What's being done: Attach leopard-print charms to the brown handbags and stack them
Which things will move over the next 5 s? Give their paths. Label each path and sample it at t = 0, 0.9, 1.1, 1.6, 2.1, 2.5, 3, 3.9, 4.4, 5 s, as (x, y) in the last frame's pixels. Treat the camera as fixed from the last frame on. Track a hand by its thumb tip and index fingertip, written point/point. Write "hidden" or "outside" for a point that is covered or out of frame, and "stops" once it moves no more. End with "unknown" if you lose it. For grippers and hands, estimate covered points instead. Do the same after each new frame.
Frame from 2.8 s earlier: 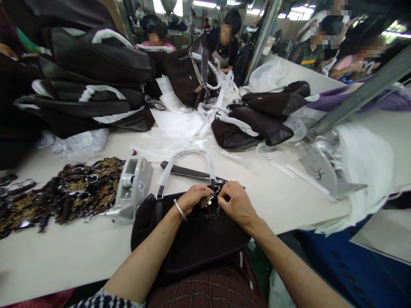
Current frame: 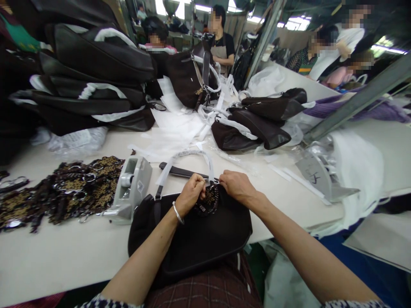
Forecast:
leopard-print charm with ring and braided loop: (208, 198) (210, 201) (209, 201) (212, 201) (215, 203) (216, 203) (216, 201) (216, 202) (215, 198) (213, 198)
left hand: (206, 181)/(204, 184) (213, 197)/(211, 196) (211, 193)/(206, 190) (209, 190)/(208, 186) (210, 190)/(210, 186) (212, 189)/(210, 183) (213, 188)/(213, 182) (221, 185)/(220, 187) (221, 185)/(218, 188) (217, 182)/(215, 186)
right hand: (222, 181)/(222, 185) (217, 184)/(220, 187) (218, 190)/(219, 190) (219, 188)/(216, 187) (220, 189)/(217, 188) (221, 188)/(218, 190) (220, 186)/(216, 188) (222, 181)/(224, 183) (228, 177)/(228, 175) (222, 179)/(221, 181)

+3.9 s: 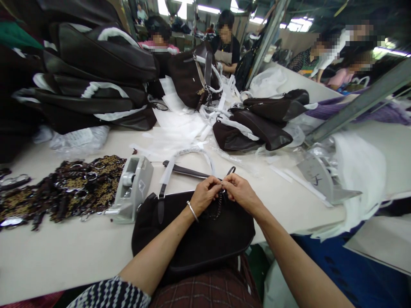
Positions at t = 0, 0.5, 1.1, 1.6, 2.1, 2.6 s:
right hand: (223, 181)/(225, 184) (229, 177)/(229, 175) (223, 180)/(222, 182) (219, 184)/(219, 185) (218, 185)/(217, 187) (218, 190)/(219, 192)

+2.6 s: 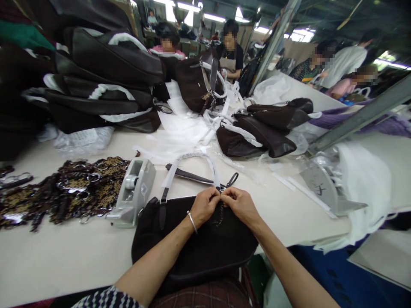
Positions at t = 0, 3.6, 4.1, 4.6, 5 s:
dark brown handbag with white-wrapped handles: (194, 240) hidden (247, 85) stops
dark brown handbag with white-wrapped handles: (280, 115) (347, 38) outside (187, 267) (192, 262)
left hand: (221, 196)/(220, 201) (199, 188)/(202, 183) (173, 192)/(204, 181) unknown
right hand: (222, 196)/(223, 199) outside (180, 260)/(193, 227) (227, 303)/(213, 255) (294, 132)/(269, 126)

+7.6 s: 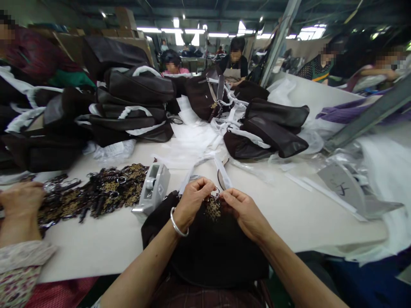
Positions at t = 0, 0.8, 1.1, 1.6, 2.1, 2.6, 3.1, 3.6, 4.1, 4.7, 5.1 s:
leopard-print charm with ring and braided loop: (213, 206) (211, 207) (210, 209) (212, 203) (204, 199) (208, 201) (206, 204) (208, 204) (214, 208) (218, 205) (227, 213)
left hand: (215, 183)/(214, 191) (210, 186)/(209, 194) (209, 190)/(206, 199) (203, 188)/(201, 201) (204, 191)/(201, 200) (203, 186)/(205, 194) (206, 189)/(204, 195) (207, 191)/(207, 195) (213, 197)/(211, 202) (217, 202)/(216, 207) (224, 198)/(228, 201)
right hand: (224, 195)/(221, 199) (213, 194)/(213, 197) (214, 211)/(213, 203) (219, 204)/(216, 191) (218, 187)/(216, 181) (211, 193)/(211, 195) (213, 198)/(211, 194) (211, 194)/(210, 194) (218, 195)/(216, 195) (223, 201)/(222, 202) (233, 207)/(231, 211)

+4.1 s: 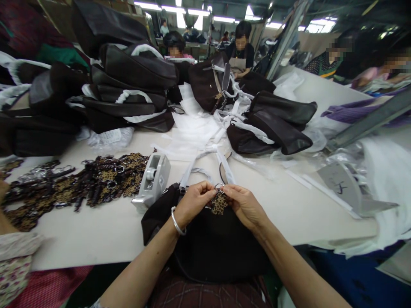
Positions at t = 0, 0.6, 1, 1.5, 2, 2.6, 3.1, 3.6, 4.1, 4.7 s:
dark brown handbag with white-wrapped handles: (207, 240) (207, 240) (207, 236) (208, 237) (208, 235) (200, 236) (204, 236) (203, 236) stops
leopard-print charm with ring and braided loop: (219, 202) (223, 199) (232, 207) (234, 204) (235, 202) (231, 245) (234, 229) (233, 225) (232, 222) (230, 220)
left hand: (219, 191)/(215, 195) (223, 196)/(221, 201) (230, 192)/(233, 196) (242, 205)/(241, 203) (236, 195)/(230, 198) (228, 195)/(229, 197) (242, 192)/(239, 192) (241, 194)/(239, 196) (236, 188)/(237, 189) (236, 190)/(238, 191)
right hand: (225, 189)/(222, 189) (229, 195)/(228, 196) (240, 202)/(236, 205) (246, 199)/(240, 199) (242, 200)/(239, 197) (237, 214)/(240, 224) (242, 204)/(243, 211) (242, 200)/(246, 204) (243, 195)/(245, 199) (239, 195)/(241, 198)

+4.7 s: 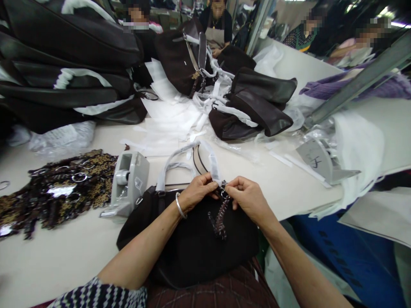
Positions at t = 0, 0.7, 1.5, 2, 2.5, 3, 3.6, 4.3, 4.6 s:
dark brown handbag with white-wrapped handles: (189, 238) (188, 239) (187, 235) (195, 227) (188, 231) (190, 233) (188, 235) (191, 239) (190, 240)
leopard-print charm with ring and braided loop: (220, 216) (218, 211) (211, 214) (211, 214) (211, 214) (211, 214) (211, 214) (209, 209) (207, 209)
left hand: (223, 184)/(226, 182) (220, 183)/(220, 185) (217, 184)/(211, 189) (191, 154)/(192, 153) (213, 176)/(211, 174) (233, 195)/(236, 195) (256, 178)/(256, 180) (195, 191)/(195, 195) (201, 198)/(201, 202)
right hand: (226, 188)/(229, 191) (232, 183)/(235, 182) (239, 204)/(232, 201) (242, 205)/(236, 204) (258, 163)/(255, 161) (264, 167)/(259, 164) (265, 198)/(263, 197) (223, 191)/(221, 189) (217, 201)/(215, 198)

